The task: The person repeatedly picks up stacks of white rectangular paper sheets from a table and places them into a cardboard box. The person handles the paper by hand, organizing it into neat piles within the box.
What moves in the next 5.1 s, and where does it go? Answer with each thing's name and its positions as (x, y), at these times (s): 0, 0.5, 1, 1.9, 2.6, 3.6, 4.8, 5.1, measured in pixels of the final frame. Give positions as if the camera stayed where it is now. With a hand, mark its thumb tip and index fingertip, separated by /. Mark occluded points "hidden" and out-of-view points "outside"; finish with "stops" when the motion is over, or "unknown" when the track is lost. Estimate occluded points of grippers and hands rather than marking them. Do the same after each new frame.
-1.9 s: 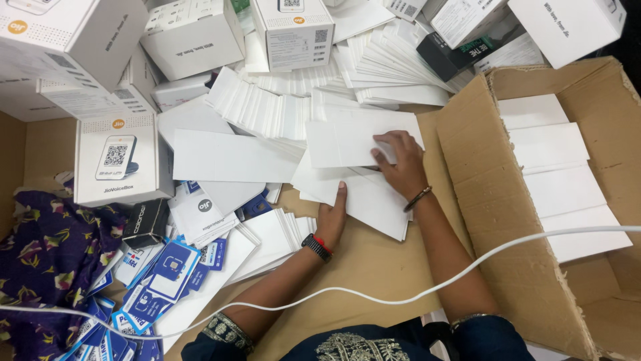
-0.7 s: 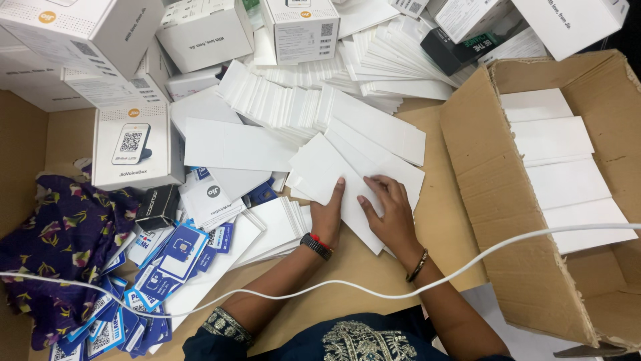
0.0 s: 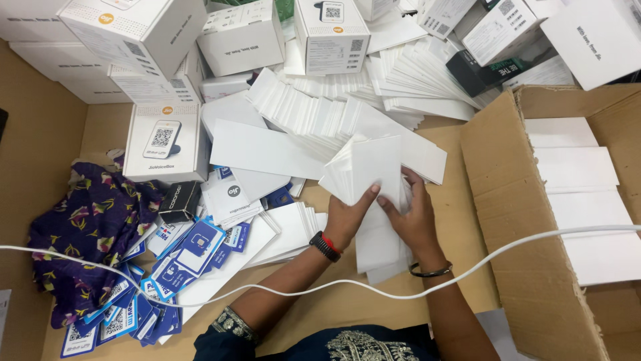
stack of white paper sheets: (373, 196) (413, 192) (412, 203) (392, 171) outside outside outside (596, 225)
left hand: (378, 187)/(369, 173) (411, 206)/(390, 177) (402, 219)/(384, 201) (381, 186)/(377, 180) (614, 246)/(618, 247) (547, 196)/(539, 175) (528, 184)/(527, 174) (528, 186)/(527, 173)
right hand: (383, 196)/(400, 175) (408, 208)/(420, 184) (394, 211)/(397, 196) (393, 208)/(395, 192) outside outside outside (610, 228)/(593, 237)

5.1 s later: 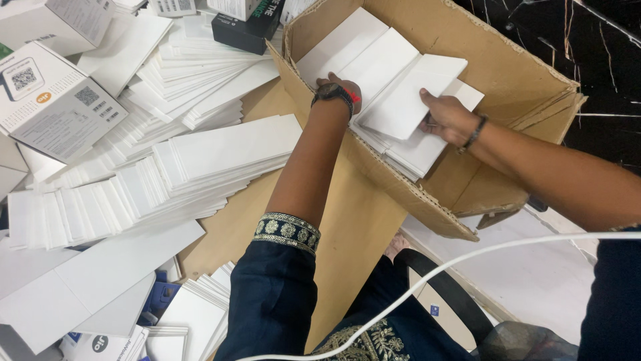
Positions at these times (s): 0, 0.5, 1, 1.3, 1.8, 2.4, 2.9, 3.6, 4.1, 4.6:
stack of white paper sheets: (413, 97) (405, 98) (398, 97) (401, 102) (450, 115) (436, 120) (423, 81) (335, 31) (316, 44) (316, 44)
left hand: (349, 103)/(343, 91) (351, 101)/(344, 90) (356, 103)/(344, 87) (357, 103)/(345, 87) (370, 95)/(349, 79) (367, 96)/(347, 84) (353, 55)/(334, 36) (335, 41)/(321, 32) (320, 22)/(320, 12) (217, 145)/(223, 135)
right hand: (421, 93)/(418, 106) (413, 92)/(427, 118) (417, 116)/(376, 85) (421, 115)/(385, 86) (466, 137)/(428, 102) (459, 137)/(419, 109) (442, 108)/(412, 61) (339, 45)/(336, 40) (342, 67)/(337, 46) (205, 166)/(153, 136)

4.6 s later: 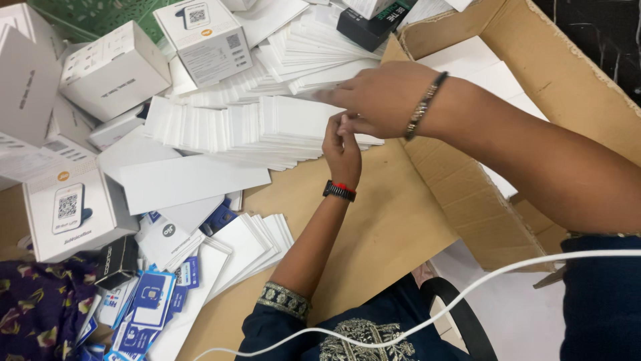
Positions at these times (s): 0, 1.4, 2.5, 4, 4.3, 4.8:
stack of white paper sheets: hidden (308, 158) (309, 175) (341, 189) (337, 185) (348, 192)
left hand: (346, 120)/(352, 114) (294, 175)/(310, 177) (300, 184)/(306, 178) (331, 207)/(309, 171) (330, 202)/(312, 184) (337, 207)/(323, 201)
right hand: (346, 131)/(318, 91) (301, 171)/(302, 144) (311, 172)/(322, 139) (346, 199)/(345, 183) (339, 201)/(339, 181) (341, 201)/(339, 187)

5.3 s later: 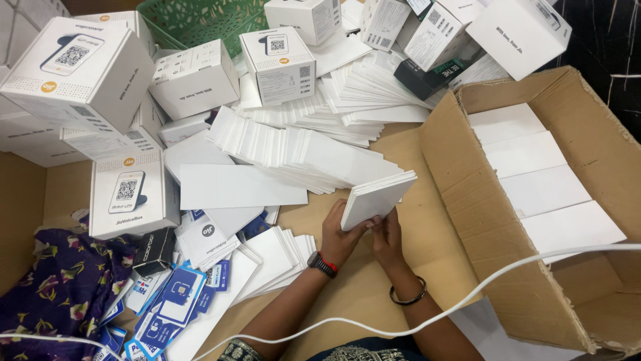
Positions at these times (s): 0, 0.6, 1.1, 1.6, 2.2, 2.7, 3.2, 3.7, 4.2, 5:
stack of white paper sheets: (377, 201) (357, 187) (367, 198) (456, 210) (566, 171) (515, 125) (518, 120) (533, 166) (523, 156) (530, 154)
left hand: (372, 222)/(362, 207) (364, 206)/(357, 203) (372, 208)/(362, 207) (417, 189)/(434, 211) (495, 217)/(529, 212) (488, 217)/(520, 213) (493, 216)/(520, 215) (493, 220)/(520, 216) (495, 217)/(521, 216) (359, 198)/(365, 191)
right hand: (375, 217)/(378, 200) (375, 206)/(367, 196) (384, 198)/(377, 193) (487, 208)/(478, 200) (605, 159)/(596, 165) (525, 128)/(516, 134) (535, 122)/(529, 126) (552, 171)/(543, 176) (542, 152)/(543, 170) (398, 186)/(393, 181)

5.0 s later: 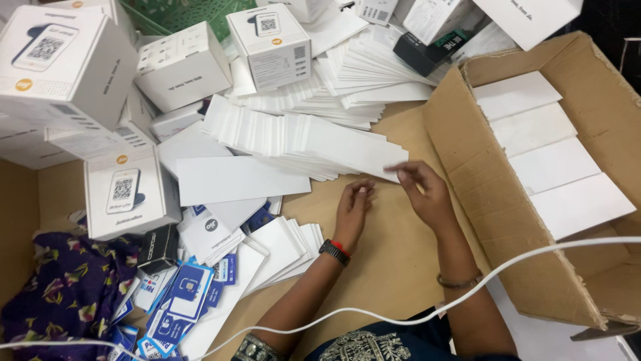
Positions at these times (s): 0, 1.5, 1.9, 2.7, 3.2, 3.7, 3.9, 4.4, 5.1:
stack of white paper sheets: (356, 150) (340, 192) (333, 196) (393, 184) outside (582, 171) (576, 161) (574, 158) (570, 152)
left hand: (363, 189)/(368, 181) (330, 191)/(339, 189) (330, 192)/(337, 189) (386, 201)/(383, 193) (550, 241)/(577, 227) (544, 239)/(562, 227) stops
right hand: (402, 176)/(397, 170) (350, 191)/(358, 161) (357, 188)/(365, 163) (403, 208)/(399, 199) outside (594, 179)/(588, 185) (576, 172)/(569, 181) (577, 171)/(571, 189) (559, 178)/(582, 182)

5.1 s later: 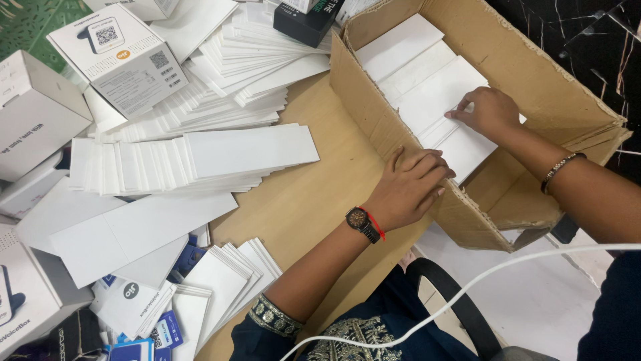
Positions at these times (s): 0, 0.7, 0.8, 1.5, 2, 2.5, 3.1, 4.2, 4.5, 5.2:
stack of white paper sheets: (441, 98) (449, 108) (448, 109) (428, 129) stops
stack of white paper sheets: (251, 150) (251, 150) (251, 150) (251, 150) (251, 150) (258, 151) (255, 174) (251, 198) (277, 172) (287, 174)
left hand: (441, 190)/(451, 176) (441, 191)/(451, 176) (440, 191)/(451, 176) (441, 192)/(448, 178) (412, 196)/(427, 164) (251, 219)/(244, 204) (232, 205)/(246, 195) (217, 213)/(203, 205) (241, 221)/(229, 206) (262, 217)/(240, 210)
right hand: (447, 118)/(466, 115) (427, 110)/(440, 93) (424, 110)/(440, 93) (394, 87)/(407, 53) (275, 118)/(241, 54) (230, 162)/(230, 136) (243, 194)/(248, 152) (244, 201)/(242, 182) (275, 200)/(268, 186) (287, 196)/(277, 182)

